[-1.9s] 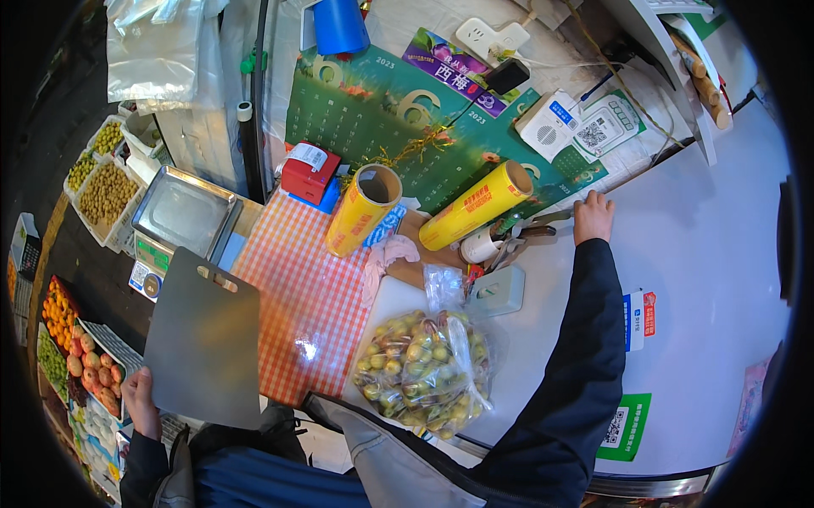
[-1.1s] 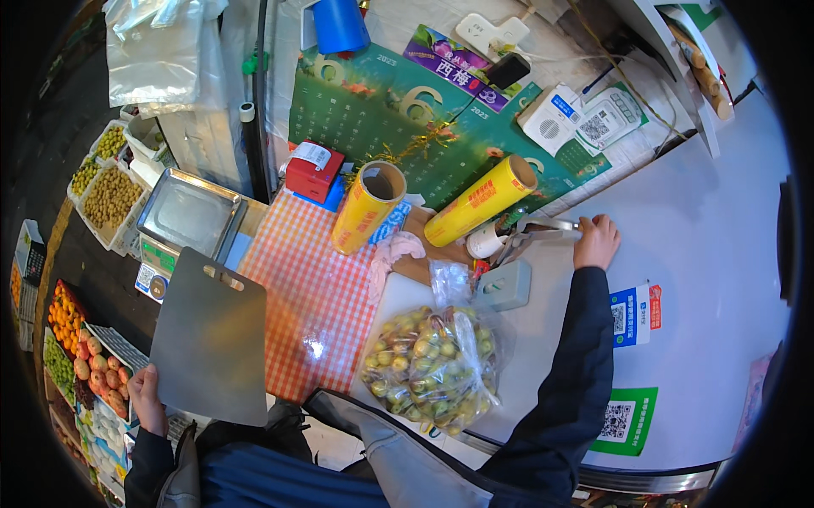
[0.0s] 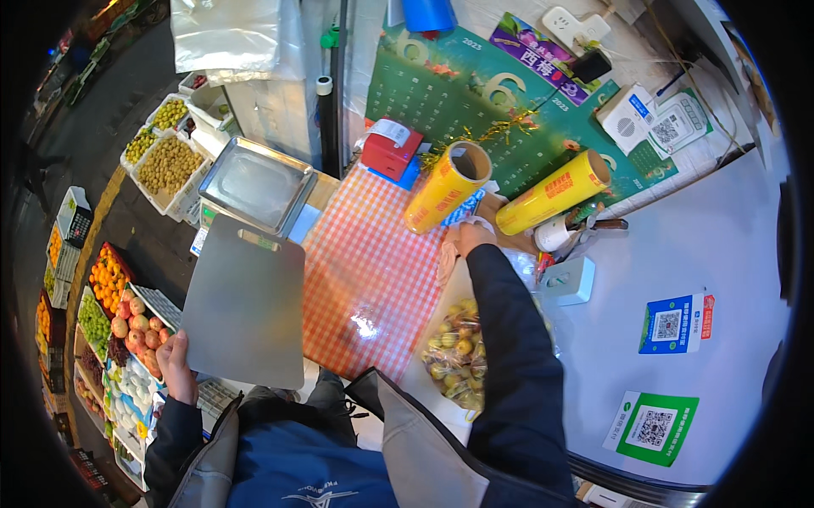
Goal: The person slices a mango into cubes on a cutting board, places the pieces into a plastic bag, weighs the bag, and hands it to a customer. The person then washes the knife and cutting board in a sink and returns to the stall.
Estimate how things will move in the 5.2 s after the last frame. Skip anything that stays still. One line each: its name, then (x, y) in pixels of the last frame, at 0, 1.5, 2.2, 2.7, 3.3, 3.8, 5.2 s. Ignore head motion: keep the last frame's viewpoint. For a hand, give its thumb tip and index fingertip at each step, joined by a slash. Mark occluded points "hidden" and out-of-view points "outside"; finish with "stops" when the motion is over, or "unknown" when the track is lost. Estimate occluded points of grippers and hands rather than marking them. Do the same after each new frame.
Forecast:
gray cutting board: (246, 302) (176, 319) (237, 349) (221, 372) (193, 358) (183, 329) (333, 299)
pink wiping cloth: (450, 251) (369, 244) (399, 241) (328, 362) (297, 339) (373, 273) (444, 248)
left hand: (179, 330)/(192, 344) (147, 343)/(159, 352) (158, 338)/(168, 349) (155, 334)/(167, 343) (128, 327)/(141, 333) (121, 325)/(133, 333) (273, 313)/(265, 322)
right hand: (459, 233)/(465, 232) (365, 262)/(373, 240) (384, 253)/(399, 236) (316, 359)/(325, 349) (326, 346)/(323, 336) (358, 286)/(370, 275) (411, 263)/(416, 255)

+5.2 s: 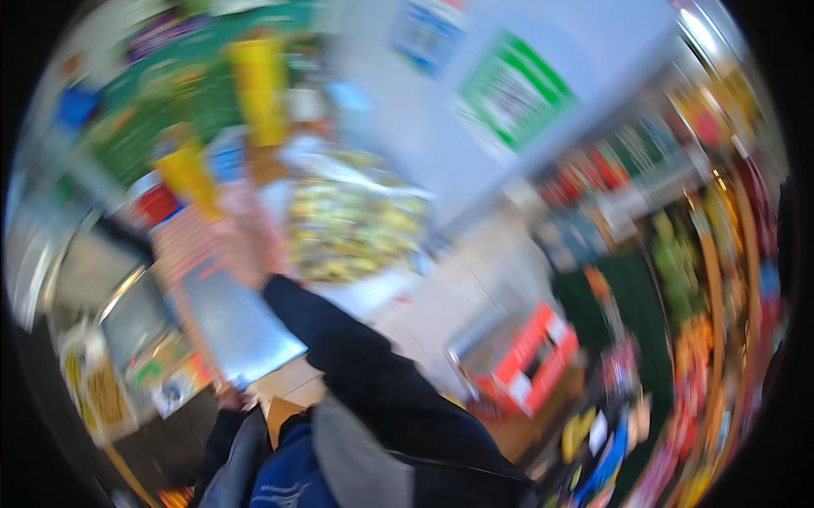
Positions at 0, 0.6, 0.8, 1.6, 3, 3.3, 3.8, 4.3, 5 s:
pink wiping cloth: (238, 206) (244, 230) stops
left hand: (237, 380)/(242, 391) (247, 372)/(267, 380) (247, 422)/(265, 421) (231, 494)/(242, 494) outside outside outside outside unknown
right hand: (219, 241)/(216, 232) (237, 351)/(229, 344) (212, 368)/(207, 364) (198, 329)/(207, 322) (143, 457)/(147, 457) (136, 449)/(140, 450) unknown

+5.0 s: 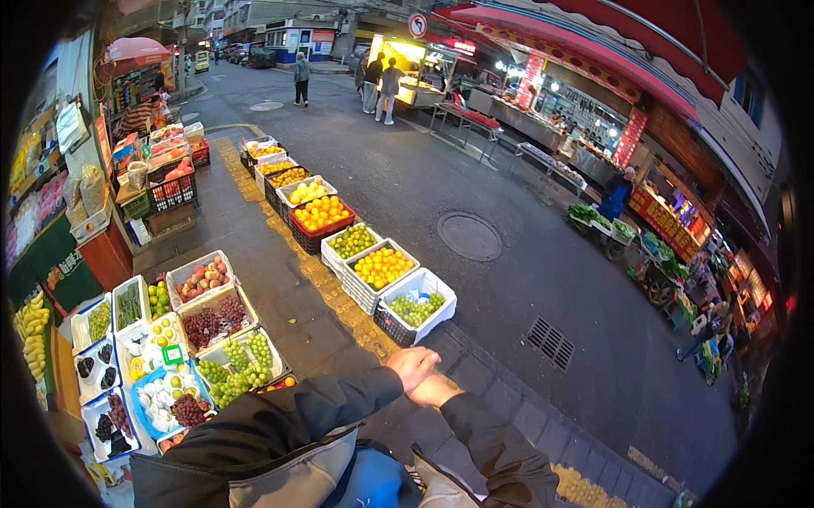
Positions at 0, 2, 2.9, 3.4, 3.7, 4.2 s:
left hand: (434, 358)/(434, 360) outside outside outside outside outside

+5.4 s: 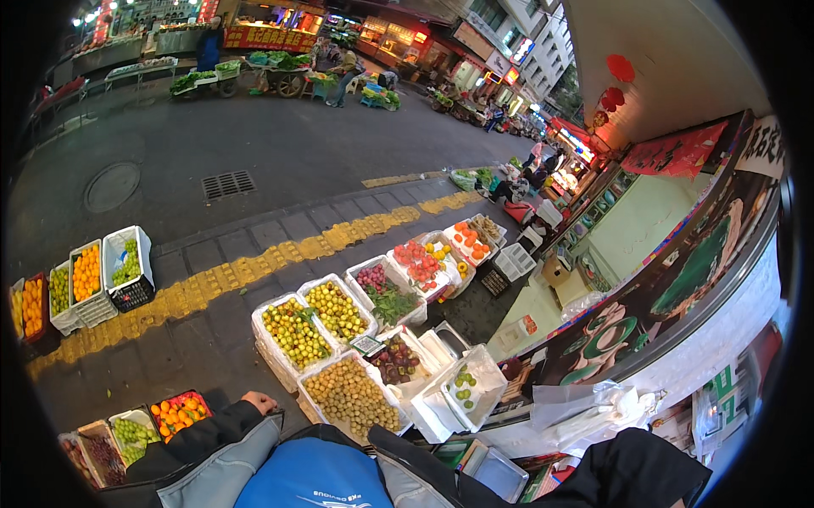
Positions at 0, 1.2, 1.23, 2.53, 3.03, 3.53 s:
left hand: (275, 403)/(273, 405) (261, 420)/(258, 422) (259, 421)/(256, 424) (256, 445)/(250, 448) (264, 449)/(259, 452) (269, 464)/(271, 469)

